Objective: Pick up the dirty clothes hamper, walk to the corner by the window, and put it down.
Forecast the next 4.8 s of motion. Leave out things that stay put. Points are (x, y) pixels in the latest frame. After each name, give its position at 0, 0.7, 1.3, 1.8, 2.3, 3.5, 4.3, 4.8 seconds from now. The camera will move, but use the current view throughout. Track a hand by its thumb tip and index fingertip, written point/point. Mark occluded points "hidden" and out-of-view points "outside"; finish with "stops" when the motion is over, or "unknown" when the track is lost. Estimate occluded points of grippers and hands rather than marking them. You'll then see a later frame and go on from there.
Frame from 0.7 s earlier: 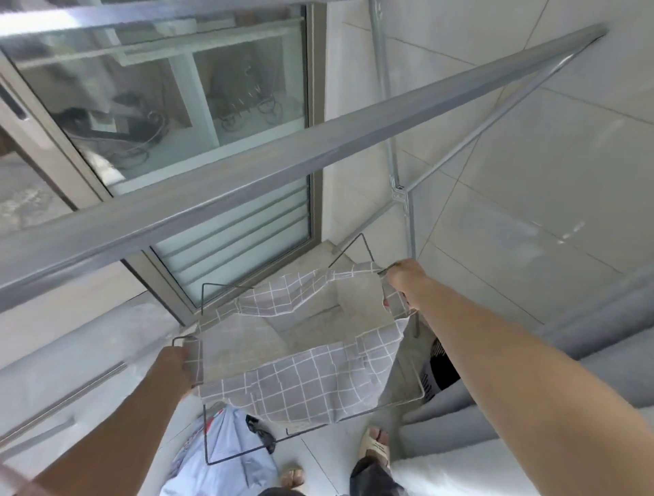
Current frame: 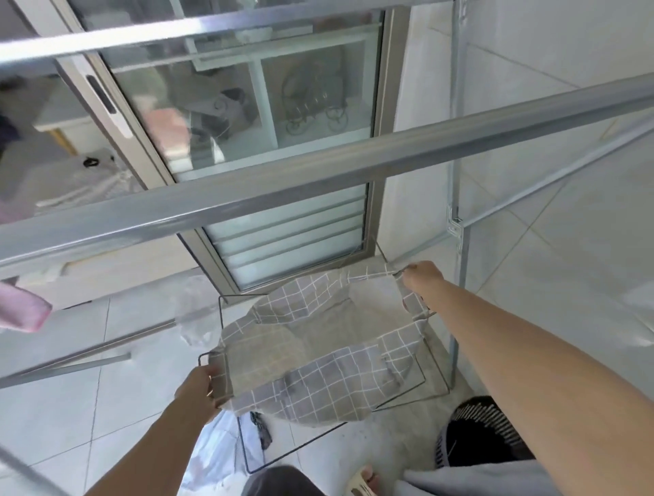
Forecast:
gray checkered fabric laundry hamper with wire frame: (319, 343) (381, 326) (387, 315) (403, 323) (382, 308) (366, 270) (354, 259) (344, 262)
left hand: (223, 377)/(219, 370) (278, 325)/(277, 321) (295, 299)/(316, 279) (327, 304)/(342, 295) (318, 310)/(331, 303) (315, 279)/(322, 267) (307, 258)/(315, 250) (296, 272)/(299, 275)
right hand: (408, 274)/(411, 278) (487, 270)/(487, 272) (504, 301)/(497, 316) (488, 377)/(497, 394) (386, 375)/(383, 389) (346, 316)/(344, 310) (335, 293)/(333, 294) (328, 314)/(322, 321)

